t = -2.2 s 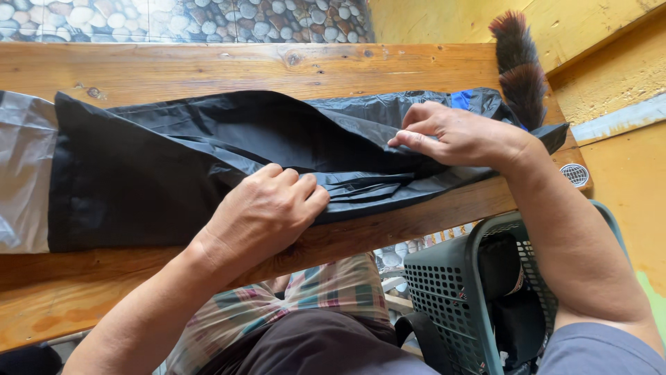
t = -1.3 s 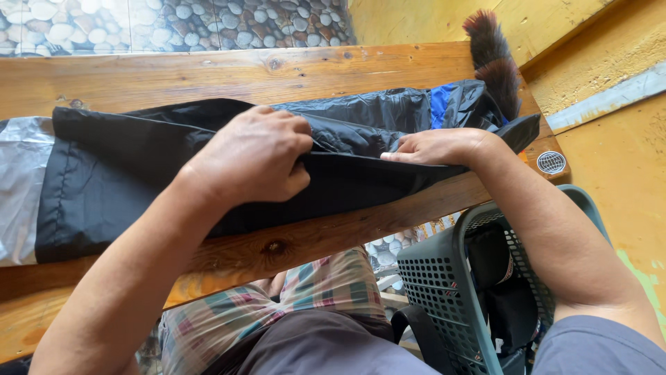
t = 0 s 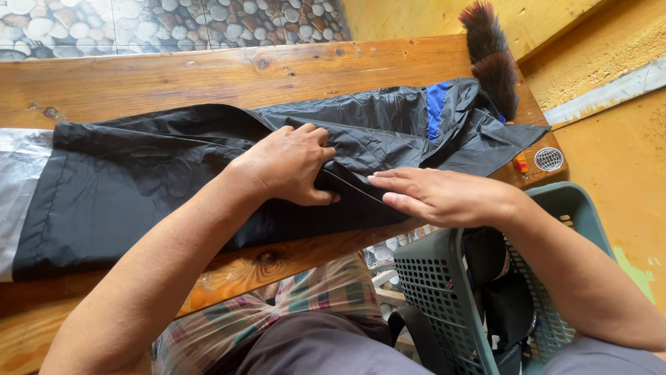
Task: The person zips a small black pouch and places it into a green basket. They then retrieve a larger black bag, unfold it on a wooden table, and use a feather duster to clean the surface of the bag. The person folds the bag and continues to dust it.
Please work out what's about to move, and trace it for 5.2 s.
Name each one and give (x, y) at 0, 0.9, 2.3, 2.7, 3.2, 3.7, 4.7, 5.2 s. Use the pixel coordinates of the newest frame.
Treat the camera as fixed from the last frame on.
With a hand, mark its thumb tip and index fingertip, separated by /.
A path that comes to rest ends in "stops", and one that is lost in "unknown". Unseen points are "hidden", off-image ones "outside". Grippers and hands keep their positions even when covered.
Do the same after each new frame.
large black nylon bag with blue and silver stripes: (271, 182) (265, 174) (266, 170) (269, 164) (269, 169) (247, 150) (247, 194) (267, 185)
left hand: (335, 202)/(325, 162) (326, 209)/(327, 171) (328, 203)/(319, 180) (331, 204)/(323, 185) (255, 186)/(231, 165) (200, 122)/(189, 115) (227, 329)/(225, 277) (204, 325)/(219, 258)
right hand: (386, 199)/(369, 185) (425, 188)/(419, 165) (413, 123)/(425, 103) (410, 119)/(419, 83) (395, 197)/(374, 160) (385, 135)/(383, 127) (422, 240)/(391, 204) (422, 232)/(415, 182)

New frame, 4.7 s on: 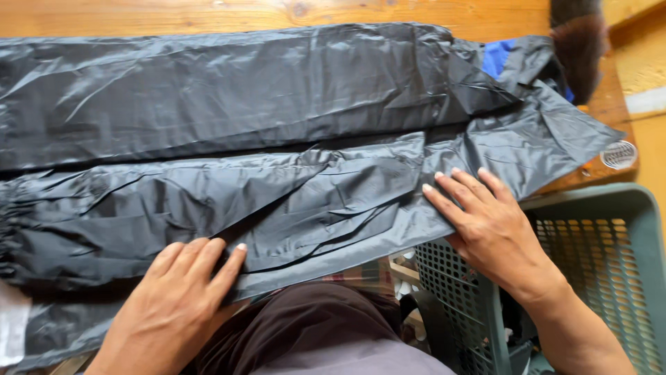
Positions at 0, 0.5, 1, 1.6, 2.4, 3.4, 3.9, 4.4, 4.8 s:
large black nylon bag with blue and silver stripes: (271, 161) (292, 153) (278, 159) (234, 166) (242, 164) (278, 174) (271, 168) (264, 169) (267, 172)
left hand: (240, 299)/(242, 248) (219, 288)/(236, 226) (258, 271)/(235, 224) (229, 263)/(200, 224) (193, 223)/(139, 178) (71, 145)/(84, 118) (147, 233)/(147, 202) (204, 193)/(181, 151) (237, 194)/(234, 149)
right hand: (454, 232)/(427, 190) (455, 222)/(457, 168) (476, 131)/(483, 85) (392, 50)/outside (452, 112)/(452, 107) (486, 98)/(479, 80) (489, 181)/(465, 155) (455, 203)/(427, 164) (438, 213)/(418, 169)

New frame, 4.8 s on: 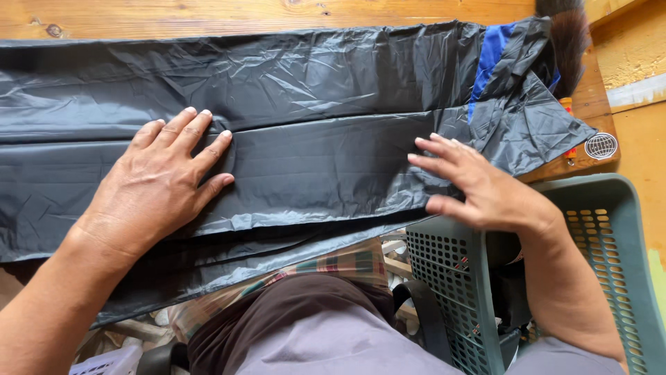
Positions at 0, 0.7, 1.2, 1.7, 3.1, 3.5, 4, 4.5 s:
large black nylon bag with blue and silver stripes: (260, 156) (252, 156) (260, 155) (259, 156) (243, 160) (250, 161) (256, 162) (255, 163)
left hand: (229, 179)/(226, 133) (236, 167)/(210, 100) (222, 138)/(172, 70) (170, 121)/(116, 72) (103, 169)/(135, 144) (168, 203)/(157, 160) (179, 265)/(157, 169) (119, 208)/(157, 180)
right hand: (429, 196)/(409, 155) (339, 105)/(349, 56) (366, 78)/(379, 36) (396, 68)/(415, 35) (423, 218)/(402, 156) (456, 193)/(413, 158) (452, 161)/(420, 145) (460, 138)/(442, 128)

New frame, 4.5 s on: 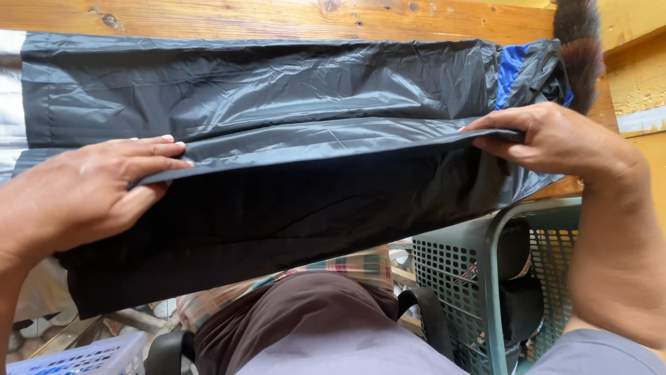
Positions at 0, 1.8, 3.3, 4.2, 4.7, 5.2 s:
large black nylon bag with blue and silver stripes: (286, 156) (280, 150) (284, 149) (282, 146) (287, 143) (286, 149)
left hand: (156, 189)/(192, 165) (134, 98)/outside (212, 95)/(194, 46) (311, 98)/(296, 34) (309, 103)/(294, 41) (311, 108)/(297, 39)
right hand: (482, 147)/(464, 137) (475, 71)/(509, 86) (452, 61)/(442, 40) (403, 81)/(414, 47) (413, 78)/(420, 49) (391, 251)/(378, 188)

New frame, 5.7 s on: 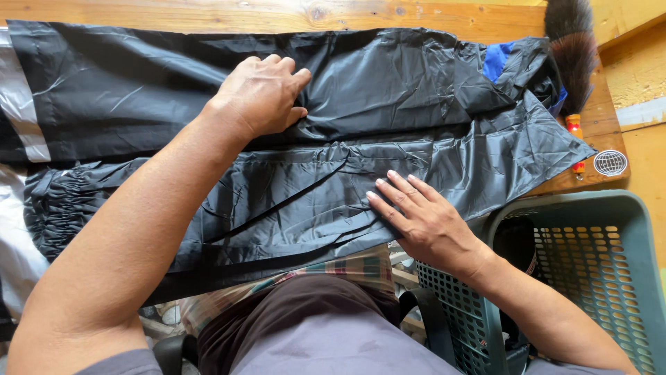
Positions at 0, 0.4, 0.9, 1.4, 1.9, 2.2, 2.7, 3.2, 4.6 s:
feather duster with orange handle: (572, 54) (572, 54) (569, 48) (554, 200) (135, 210) (246, 149) (180, 183) (429, 132) (301, 170)
left hand: (305, 115)/(298, 85) (304, 114)/(289, 90) (282, 171)/(268, 119) (103, 216)/(42, 157) (20, 221)/outside outside (99, 198)/(40, 139) (146, 202)/(112, 149) (143, 169)/(98, 166)
right hand: (392, 218)/(369, 198) (485, 161)/(481, 129) (567, 145)/(580, 127) (533, 184)/(534, 184) (248, 328)/(230, 264) (245, 300)/(249, 236) (291, 309)/(278, 253) (391, 257)/(407, 215) (373, 283)/(376, 236)

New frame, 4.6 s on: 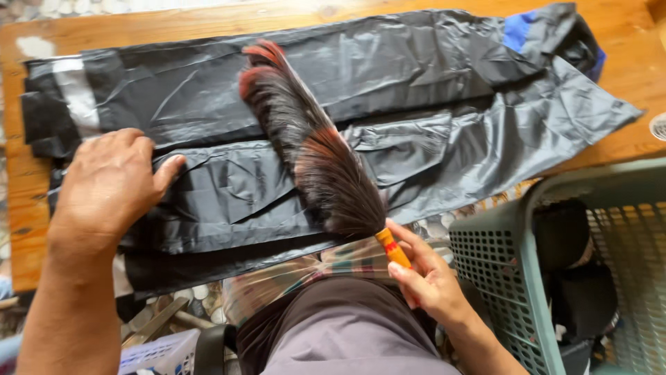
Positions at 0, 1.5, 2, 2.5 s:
large black nylon bag with blue and silver stripes: (302, 135) (302, 125) (310, 127) (320, 129)
feather duster with orange handle: (323, 158) (433, 126) (441, 154) (242, 275)
left hand: (181, 162)/(144, 162) (295, 39)/(292, 41) unknown
right hand: (398, 262)/(399, 217) (441, 286)/(448, 238) (425, 277)/(432, 238) (372, 347)/(344, 305)

